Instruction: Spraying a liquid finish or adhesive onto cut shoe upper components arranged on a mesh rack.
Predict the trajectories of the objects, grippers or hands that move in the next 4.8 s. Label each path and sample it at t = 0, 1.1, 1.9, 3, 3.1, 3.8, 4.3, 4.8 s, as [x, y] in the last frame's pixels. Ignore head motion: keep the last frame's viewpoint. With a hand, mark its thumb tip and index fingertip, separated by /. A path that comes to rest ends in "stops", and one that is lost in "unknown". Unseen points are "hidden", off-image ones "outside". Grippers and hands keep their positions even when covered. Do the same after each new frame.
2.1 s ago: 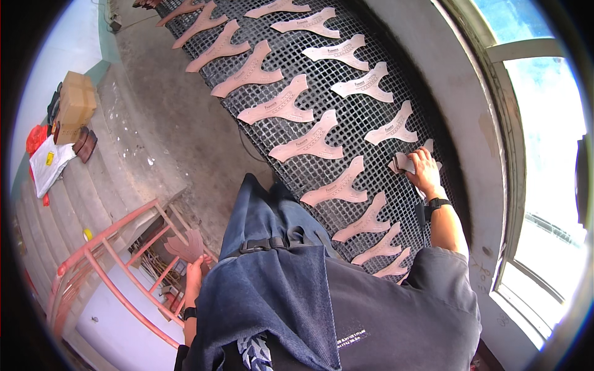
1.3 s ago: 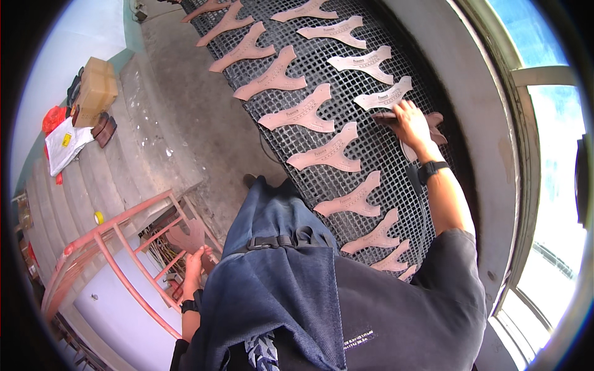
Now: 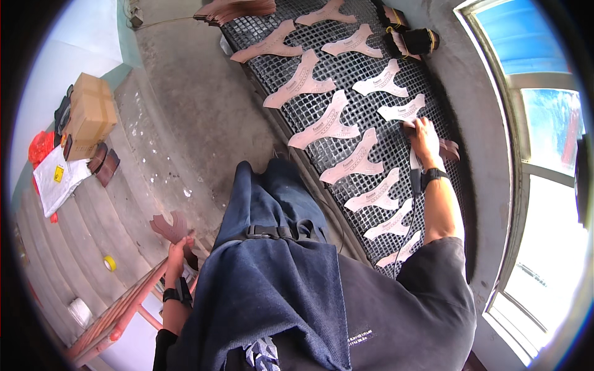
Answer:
stack of pink Y-shaped shoe uppers: [423, 141] [358, 51] [366, 45] [344, 22] [328, 3] [250, 13] outside outside
small bunch of brown Y-shaped shoe uppers: [175, 230] [164, 214] [146, 189] [142, 151] [141, 143] [155, 179] [149, 156] [133, 134]
left hand: [184, 238]/[189, 238] [177, 221]/[183, 222] [155, 194]/[160, 195] [149, 156]/[155, 158] [149, 149]/[154, 151] [165, 183]/[169, 183] [157, 162]/[161, 162] [142, 140]/[147, 143]
right hand: [412, 132]/[414, 123] [355, 57]/[350, 41] [351, 50]/[351, 40] [336, 27]/[335, 10] [321, 5]/outside [249, 15]/[231, 12] outside [313, 3]/outside

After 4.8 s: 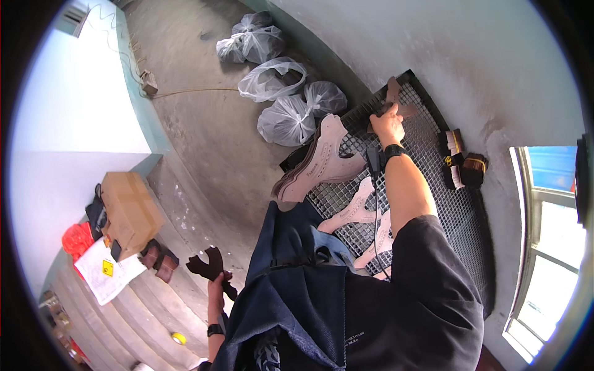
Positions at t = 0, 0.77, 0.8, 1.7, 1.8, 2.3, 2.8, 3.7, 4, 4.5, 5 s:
small bunch of brown Y-shaped shoe uppers: [209, 266] [204, 226] [205, 224] [209, 244] [207, 244] [213, 233] [212, 221] [213, 227] [222, 239] [225, 258] [234, 278]
pink Y-shaped shoe upper: [392, 98] [423, 168] [425, 168] [406, 139] [404, 137] [395, 142] stops
pink Y-shaped shoe upper: hidden hidden hidden hidden hidden [415, 163] [423, 181] [431, 195] [431, 195] [435, 189] [431, 190]
pink Y-shaped shoe upper: hidden hidden hidden hidden hidden [432, 170] [446, 188] [470, 223] [442, 219] [445, 225] [445, 225]
left hand: [222, 273]/[226, 273] [214, 239]/[218, 240] [214, 237]/[218, 239] [219, 262]/[219, 261] [216, 263]/[216, 263] [220, 254]/[221, 253] [219, 244]/[220, 245] [221, 239]/[223, 240] [229, 252]/[231, 253] [237, 270]/[239, 270] [245, 288]/[249, 289]
right hand: [373, 117]/[398, 104] [407, 167]/[406, 168] [408, 167]/[408, 168] [390, 146]/[396, 150] [388, 146]/[395, 150] [413, 173]/[409, 175] [413, 186]/[410, 192] [466, 228]/[459, 225] [429, 221]/[436, 222] [405, 180]/[430, 175] [415, 194]/[426, 185]

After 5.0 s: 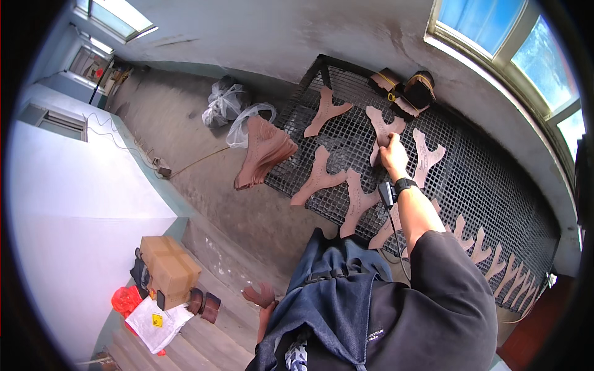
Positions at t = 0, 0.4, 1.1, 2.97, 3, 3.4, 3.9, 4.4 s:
small bunch of brown Y-shaped shoe uppers: [261, 296] [281, 310] [284, 313] [294, 315] [295, 316] [308, 335] [305, 329] [308, 333]
pink Y-shaped shoe upper: [382, 131] [382, 129] [542, 80] [404, 108] [405, 107] [399, 105] [373, 120] [372, 130]
left hand: [274, 303]/[279, 304] [294, 316]/[300, 316] [297, 317]/[301, 316] [308, 321]/[313, 321] [309, 323]/[314, 323] [322, 338]/[327, 337] stops
right hand: [384, 148]/[391, 134] [387, 127]/[384, 123] unknown

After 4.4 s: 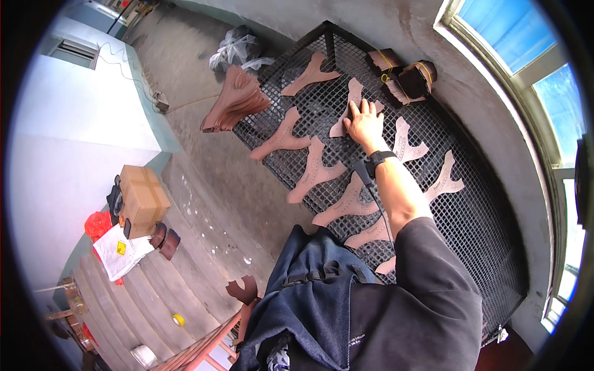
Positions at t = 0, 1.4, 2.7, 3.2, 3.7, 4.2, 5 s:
small bunch of brown Y-shaped shoe uppers: [244, 290] [396, 272] hidden hidden hidden hidden hidden
left hand: [254, 298]/[261, 300] [320, 284]/[328, 279] [306, 308]/[306, 301] [296, 306]/[297, 301] [293, 296]/[294, 292] [303, 280]/[303, 280] [355, 297]/[355, 292]
right hand: [347, 119]/[353, 100] [410, 280]/[404, 276] [457, 237]/[468, 224] [448, 240]/[462, 226] [421, 280]/[435, 266] [397, 336]/[397, 334] [380, 359]/[377, 357]

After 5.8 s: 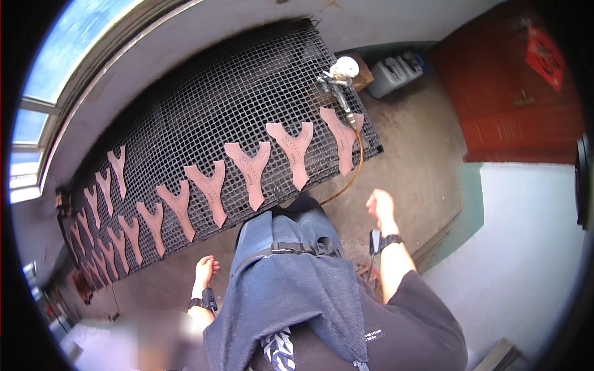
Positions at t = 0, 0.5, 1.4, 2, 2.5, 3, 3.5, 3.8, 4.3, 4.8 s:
spray gun with white cup: [340, 80] [340, 80] [340, 80] [341, 79] [301, 92] [166, 170] [106, 172] [95, 162] [102, 214] [102, 204]
orange air hose: [353, 178] [353, 178] [353, 178] [356, 179] [328, 201] [260, 239] [208, 243] [214, 262] [198, 284] [193, 285]
right hand: [376, 191]/[372, 192] [399, 146]/[401, 150] [396, 111]/[380, 110] [325, 86]/[324, 88] [280, 88]/[281, 98] [152, 154]/[160, 167] [98, 166]/[108, 176] [100, 157]/[111, 162] [120, 203]/[131, 206] [122, 202]/[127, 196]

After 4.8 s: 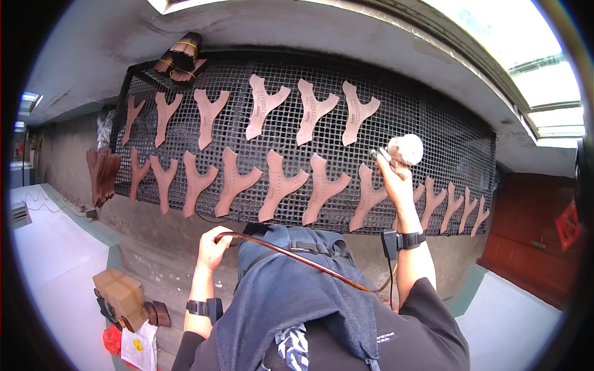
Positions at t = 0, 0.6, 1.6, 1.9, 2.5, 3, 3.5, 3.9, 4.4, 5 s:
spray gun with white cup: [398, 154] [399, 98] [393, 91] [413, 93] [398, 79] [388, 106] [388, 147] [397, 109] [417, 93] [370, 152]
orange air hose: [303, 261] [327, 255] [331, 253] [332, 249] [330, 247] [325, 252] [319, 257] [325, 257] [331, 249] [294, 254]
left hand: [232, 237]/[233, 236] [249, 239]/[249, 242] [251, 244]/[252, 244] [251, 241]/[251, 240] [251, 241]/[252, 240] [253, 243]/[254, 241] [250, 241]/[252, 237] [250, 239]/[251, 238] [251, 239]/[252, 238] [237, 241]/[239, 238]
right hand: [379, 158]/[378, 155] [380, 107]/[383, 115] [376, 103]/[379, 104] [393, 99]/[395, 104] [377, 86]/[377, 87] [369, 122]/[370, 122] [369, 165]/[372, 165] [378, 121]/[382, 127] [395, 98]/[397, 100] [350, 165]/[352, 163]

